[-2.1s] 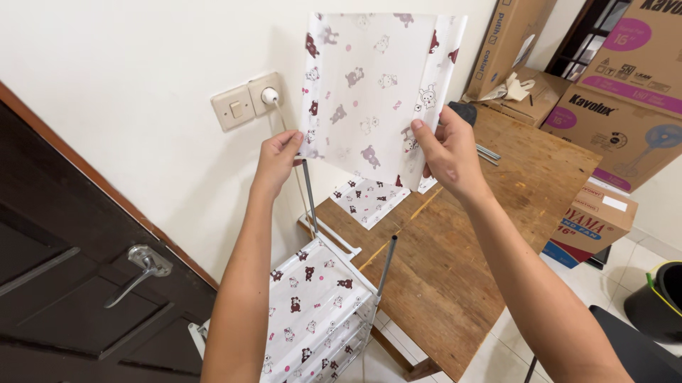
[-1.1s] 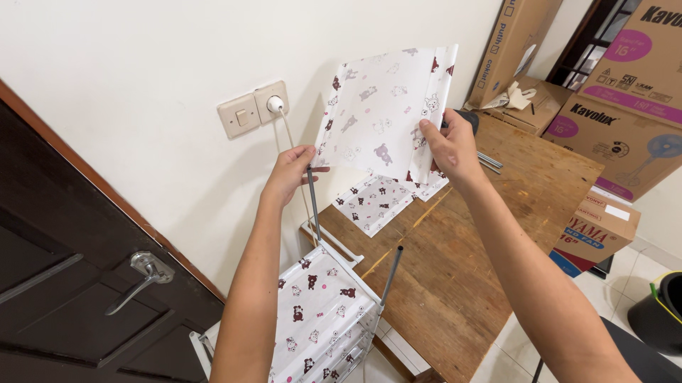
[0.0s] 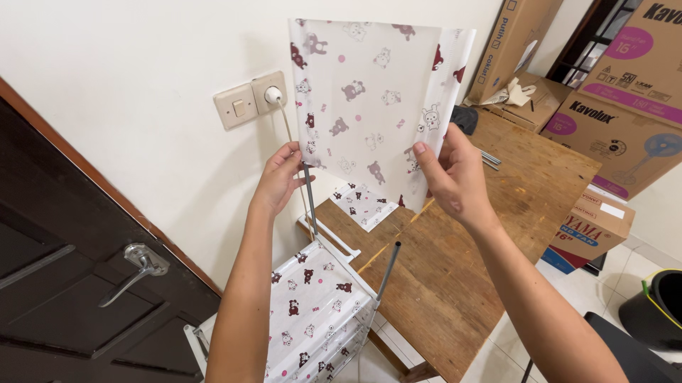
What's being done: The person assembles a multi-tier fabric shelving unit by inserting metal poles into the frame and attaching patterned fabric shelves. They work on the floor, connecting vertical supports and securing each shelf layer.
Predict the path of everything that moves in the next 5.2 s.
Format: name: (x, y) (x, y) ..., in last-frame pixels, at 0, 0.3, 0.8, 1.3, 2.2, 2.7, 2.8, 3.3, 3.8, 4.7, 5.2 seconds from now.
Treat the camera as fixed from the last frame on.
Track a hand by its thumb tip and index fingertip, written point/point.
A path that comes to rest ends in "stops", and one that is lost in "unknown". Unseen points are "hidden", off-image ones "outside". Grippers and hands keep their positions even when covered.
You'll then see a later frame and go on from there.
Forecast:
white bear-print fabric panel: (373, 110) (370, 115) (347, 139) (349, 133) (390, 121) (384, 154) (381, 154) (382, 150) (382, 141) (362, 134) (372, 139)
left hand: (299, 151)/(308, 148) (301, 153)/(311, 152) (304, 155)/(315, 155) (302, 158)/(313, 155) (301, 154)/(308, 159) (290, 137)/(299, 146) (288, 136)/(298, 146) (283, 140)/(293, 150) (283, 142)/(292, 151) (284, 153)/(292, 156) (291, 152)/(300, 151)
right hand: (418, 145)/(417, 132) (407, 156)/(406, 138) (358, 190)/(352, 170) (378, 177)/(373, 166) (420, 154)/(418, 146) (431, 173)/(420, 174) (428, 175)/(418, 175) (423, 174)/(416, 170) (426, 173)/(419, 168) (394, 195)/(397, 174) (413, 137)/(437, 94)

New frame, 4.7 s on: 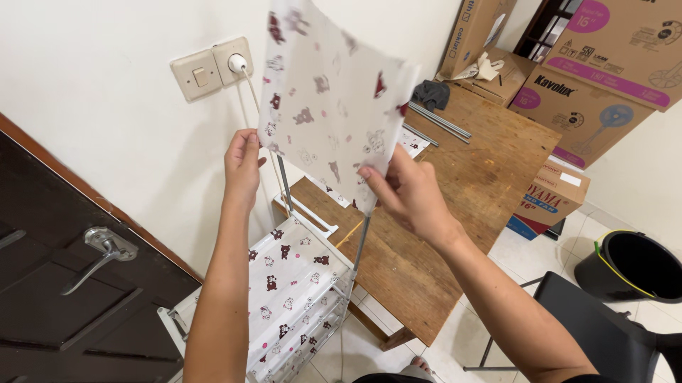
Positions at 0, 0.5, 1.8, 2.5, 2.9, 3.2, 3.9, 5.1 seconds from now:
white bear-print fabric panel: (332, 112) (343, 119) (361, 129) (342, 145) (357, 137) (356, 135) (358, 130) (307, 150)
left hand: (254, 135)/(263, 138) (262, 134)/(271, 133) (271, 146)/(273, 135) (282, 158)/(287, 147) (261, 144)/(275, 140) (272, 148)/(277, 139) (275, 151)/(279, 140) (269, 171)/(277, 166)
right hand: (365, 171)/(368, 150) (375, 103)/(396, 58) (288, 114)/(287, 113) (284, 144)/(285, 143) (298, 114)/(299, 114) (297, 110)/(297, 109) (282, 119)/(283, 119) (341, 228)/(345, 227)

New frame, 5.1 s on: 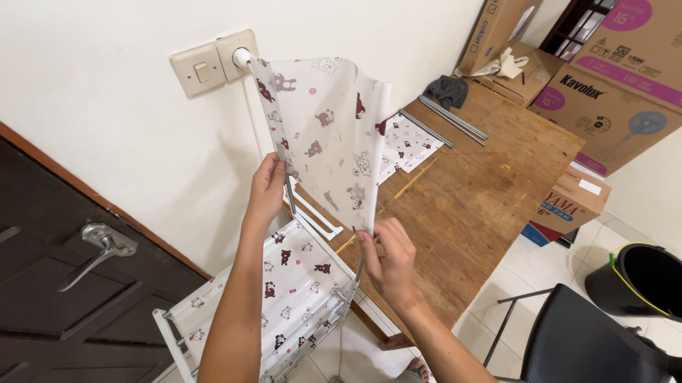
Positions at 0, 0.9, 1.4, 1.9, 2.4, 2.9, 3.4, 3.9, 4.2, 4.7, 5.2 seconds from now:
white bear-print fabric panel: (325, 144) (328, 202) (330, 217) (330, 220) (308, 214) stops
short gray metal pole: (425, 129) (425, 129) (425, 129) (425, 129) (425, 129) (425, 129) (425, 129) (428, 135) (412, 140) (315, 201) outside
short gray metal pole: (427, 127) (427, 127) (427, 127) (427, 127) (427, 127) (427, 127) (427, 127) (431, 132) (418, 135) (327, 198) (191, 324)
left hand: (283, 163)/(292, 158) (286, 185)/(289, 182) (290, 188)/(289, 177) (287, 187)/(289, 181) (345, 93)/(336, 74) (443, 122)/(435, 119) (420, 192)/(413, 190) (421, 185)/(415, 184) (423, 152)/(412, 154) (353, 264)/(332, 242) outside
right hand: (359, 231)/(364, 230) (354, 265)/(358, 260) (365, 258)/(369, 253) (365, 256)/(369, 253) (403, 218)/(396, 217) (448, 178)/(449, 183) (440, 153)/(441, 143) (436, 166)/(436, 170) (430, 183)/(426, 187) (357, 289)/(340, 281) outside

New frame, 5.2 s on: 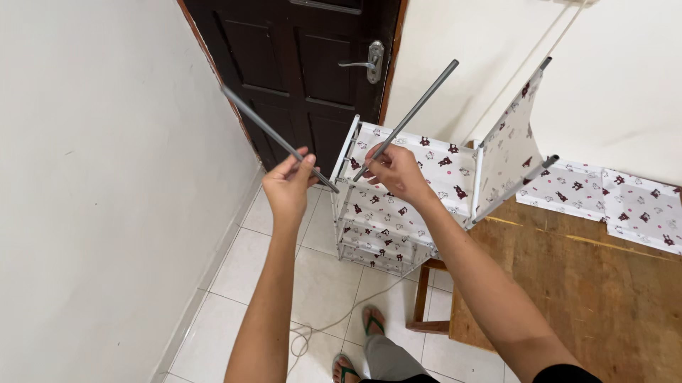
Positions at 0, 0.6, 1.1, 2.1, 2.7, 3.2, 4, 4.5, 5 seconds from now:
short gray metal pole: (280, 139) (289, 148) (294, 145) (316, 137) (326, 134) (326, 134) (326, 134) (336, 135) (336, 150)
short gray metal pole: (406, 120) (405, 100) (401, 73) (302, 131) (390, 50) (378, 65) (359, 70) (370, 59) (359, 63)
left hand: (310, 157)/(306, 149) (312, 162)/(311, 161) (313, 164)/(312, 162) (327, 164)/(323, 159) (311, 152)/(320, 149) (338, 162)/(337, 154) (324, 135)/(330, 136) (344, 147)/(336, 138) (333, 151)/(331, 147)
right hand: (367, 160)/(367, 160) (370, 133)/(369, 134) (366, 103)/(367, 104) (311, 137)/(313, 138) (375, 77)/(369, 86) (361, 87)/(364, 92) (363, 104)/(375, 89) (370, 81)/(381, 71) (360, 66)/(365, 74)

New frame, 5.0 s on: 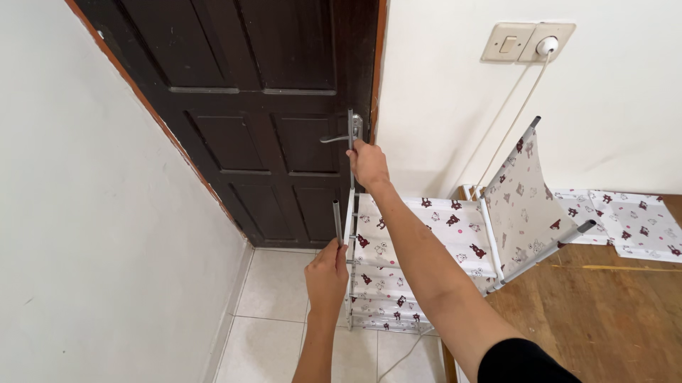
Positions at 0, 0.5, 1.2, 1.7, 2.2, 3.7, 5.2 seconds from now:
white bear-print fabric panel: (637, 224) (637, 224) (637, 224) (659, 235) outside (323, 94) (308, 104)
short gray metal pole: (339, 234) (306, 253) stops
short gray metal pole: (352, 151) (336, 165) stops
left hand: (343, 246)/(339, 242) (476, 278)/(455, 254) (603, 313)/(589, 297) (583, 300)/(569, 288) (655, 207)/(602, 184) (245, 110)/(255, 119) (285, 181)/(279, 183)
right hand: (351, 151)/(356, 157) (471, 235)/(470, 209) (635, 299)/(633, 285) (648, 272)/(644, 265) outside (411, 72)/(414, 64) (385, 78)/(384, 69)

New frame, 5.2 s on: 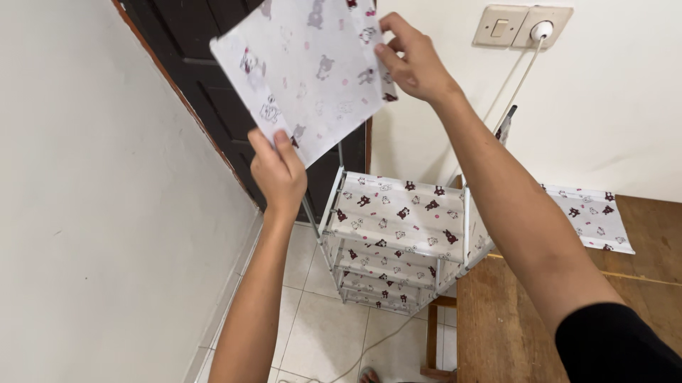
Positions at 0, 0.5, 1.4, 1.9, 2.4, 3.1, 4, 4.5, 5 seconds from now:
white bear-print fabric panel: (309, 69) (271, 77) (273, 81) (269, 80) (271, 80) (266, 94) (239, 101) stops
left hand: (279, 132)/(276, 136) (299, 153)/(281, 167) (297, 154)/(279, 162) (296, 153)/(274, 152) (296, 153)/(281, 164) (280, 112)/(225, 90) (315, 91)/(313, 94) (317, 93)/(316, 93) (325, 107)/(319, 98)
right hand: (379, 46)/(379, 37) (321, 56)/(319, 59) (316, 55)/(314, 58) (324, 73)/(321, 73) (331, 90)/(325, 85) (329, 97)/(322, 94) (333, 106)/(328, 105) stops

